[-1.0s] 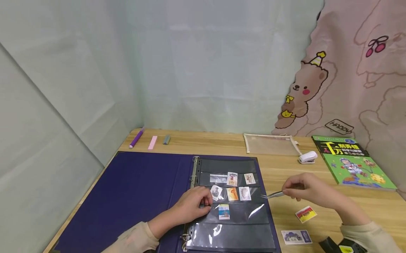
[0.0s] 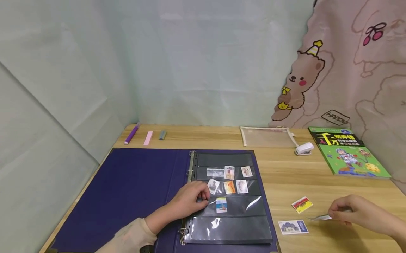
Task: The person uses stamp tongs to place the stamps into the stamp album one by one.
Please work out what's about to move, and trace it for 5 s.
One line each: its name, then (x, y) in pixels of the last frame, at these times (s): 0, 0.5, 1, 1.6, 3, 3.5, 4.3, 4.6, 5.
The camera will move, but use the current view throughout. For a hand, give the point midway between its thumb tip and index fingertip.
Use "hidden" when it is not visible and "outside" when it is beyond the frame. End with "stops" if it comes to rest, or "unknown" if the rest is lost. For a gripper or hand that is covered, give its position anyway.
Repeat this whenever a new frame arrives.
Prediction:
metal stamp tongs: (324, 218) (324, 223) (319, 221) (319, 223) (305, 220) (311, 215) (315, 195) (307, 186) (291, 177)
wide white and blue stamp: (293, 227) (293, 227) (290, 226) (289, 229) (282, 229) (285, 226) (285, 205) (277, 194) (261, 183)
right hand: (325, 217) (328, 222) (322, 220) (322, 221) (307, 219) (312, 215) (317, 193) (308, 184) (292, 175)

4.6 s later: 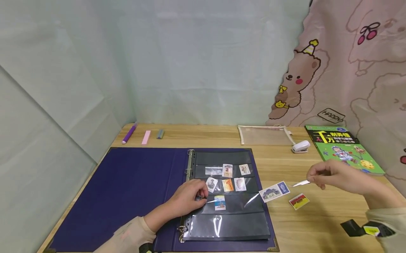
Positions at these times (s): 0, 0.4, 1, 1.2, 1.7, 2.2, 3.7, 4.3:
metal stamp tongs: (304, 183) (288, 174) (270, 174) (265, 176) (261, 184) (264, 184) (257, 186) (261, 184)
wide white and blue stamp: (274, 191) (259, 181) (244, 182) (241, 184) (238, 194) (238, 197) (239, 200) (240, 201)
right hand: (305, 181) (289, 173) (269, 174) (265, 175) (259, 182) (262, 182) (254, 183) (260, 182)

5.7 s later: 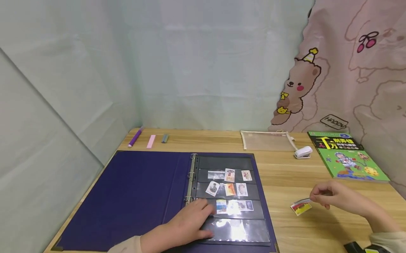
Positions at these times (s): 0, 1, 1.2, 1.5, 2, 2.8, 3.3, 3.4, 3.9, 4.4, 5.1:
metal stamp tongs: (305, 201) (325, 200) (323, 200) (323, 200) (321, 202) (321, 196) (309, 191) (305, 190) (277, 191) (260, 197) (254, 207)
red and yellow stamp: (301, 207) (301, 207) (301, 207) (299, 207) (296, 208) (294, 202) (281, 198) (277, 198) (253, 200) (236, 208) (231, 220)
right hand: (308, 200) (326, 199) (325, 199) (324, 199) (323, 201) (322, 194) (310, 190) (305, 189) (278, 190) (259, 195) (252, 206)

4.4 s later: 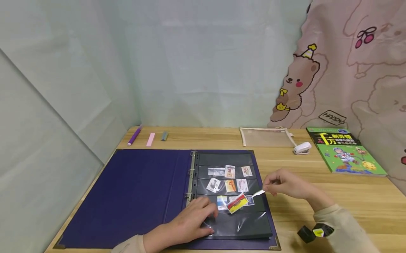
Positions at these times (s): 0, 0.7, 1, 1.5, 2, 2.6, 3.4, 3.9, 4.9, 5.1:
metal stamp tongs: (260, 193) (254, 203) (257, 205) (252, 200) (255, 204) (259, 200) (269, 184) (285, 182) (311, 176) (311, 178)
red and yellow stamp: (237, 204) (232, 215) (232, 217) (232, 217) (234, 220) stops
right hand: (260, 191) (252, 201) (255, 203) (249, 199) (253, 202) (258, 199) (269, 188) (279, 182) (305, 177) (307, 178)

